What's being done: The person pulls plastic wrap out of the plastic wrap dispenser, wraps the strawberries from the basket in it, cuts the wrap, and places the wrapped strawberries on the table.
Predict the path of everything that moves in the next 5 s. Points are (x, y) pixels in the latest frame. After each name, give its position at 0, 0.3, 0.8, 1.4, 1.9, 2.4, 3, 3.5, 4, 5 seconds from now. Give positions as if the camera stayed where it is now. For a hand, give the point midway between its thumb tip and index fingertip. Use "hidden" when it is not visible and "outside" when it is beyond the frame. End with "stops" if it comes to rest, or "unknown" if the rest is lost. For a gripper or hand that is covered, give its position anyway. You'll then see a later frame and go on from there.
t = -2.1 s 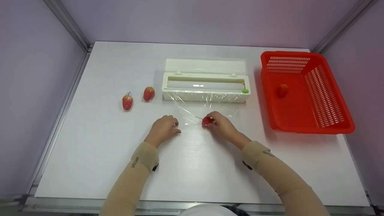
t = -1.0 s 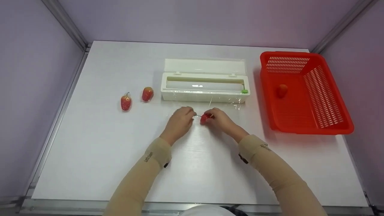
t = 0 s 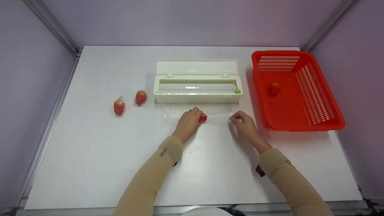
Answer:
small red strawberry with thin stem: (203, 118) (201, 118) (202, 115) (201, 115) (201, 115) (202, 113) (199, 113) (198, 110) (198, 109) (199, 107)
left hand: (202, 117) (202, 117) (202, 114) (202, 114) (202, 113) (202, 112) (182, 114) (172, 110) (193, 104) (200, 105)
right hand: (232, 118) (231, 114) (231, 118) (232, 116) (221, 109) (202, 112) (200, 113) (200, 108) (198, 105) (217, 110)

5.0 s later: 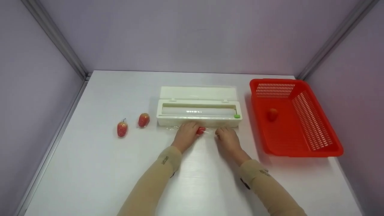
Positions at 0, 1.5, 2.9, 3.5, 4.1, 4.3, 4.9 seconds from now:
left hand: (201, 129) (230, 116) (195, 113) (178, 114) (170, 113) (160, 113) (199, 130)
right hand: (218, 133) (235, 120) stops

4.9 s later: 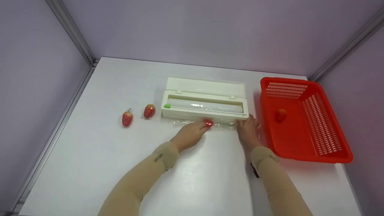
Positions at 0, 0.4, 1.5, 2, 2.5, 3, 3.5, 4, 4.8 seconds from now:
small red strawberry with thin stem: (208, 123) (208, 129) (209, 144) (206, 139) (206, 135) (205, 132) (208, 134) (203, 137) (200, 149)
clear plastic wrap sheet: (206, 124) (207, 123) (208, 142) (207, 137) (207, 135) (204, 131) (208, 134) (204, 137) (202, 149)
left hand: (205, 126) (210, 122) (209, 141) (207, 136) (193, 132) (189, 128) (195, 129) (200, 139) (200, 146)
right hand: (240, 117) (239, 118) (212, 149) (210, 143) (208, 135) (207, 127) (208, 133) (205, 136) (205, 142)

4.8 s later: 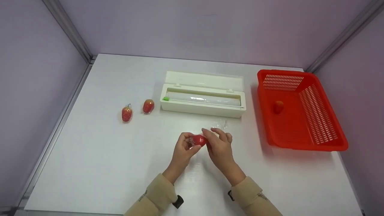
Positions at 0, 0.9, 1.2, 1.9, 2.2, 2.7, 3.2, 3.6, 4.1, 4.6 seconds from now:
small red strawberry with thin stem: (199, 140) (196, 147) (189, 148) (153, 149) (146, 149) (141, 131) (136, 121) stops
clear plastic wrap sheet: (201, 139) (197, 144) (189, 145) (153, 148) (146, 149) (142, 130) (138, 124) (137, 122) stops
left hand: (199, 138) (196, 147) (186, 146) (151, 142) (145, 140) (132, 131) (136, 122) (137, 119) stops
right hand: (204, 133) (203, 137) (194, 139) (156, 142) (151, 141) (148, 128) (144, 126) (141, 125) (139, 124) (139, 122)

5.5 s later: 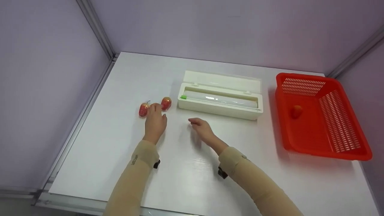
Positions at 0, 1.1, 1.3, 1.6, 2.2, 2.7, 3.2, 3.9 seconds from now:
left hand: (165, 110) (202, 97) (201, 97) (201, 95) (202, 94) (195, 93) (196, 86) unknown
right hand: (191, 121) (246, 102) (246, 101) (246, 98) (247, 97) (250, 93) (252, 91) unknown

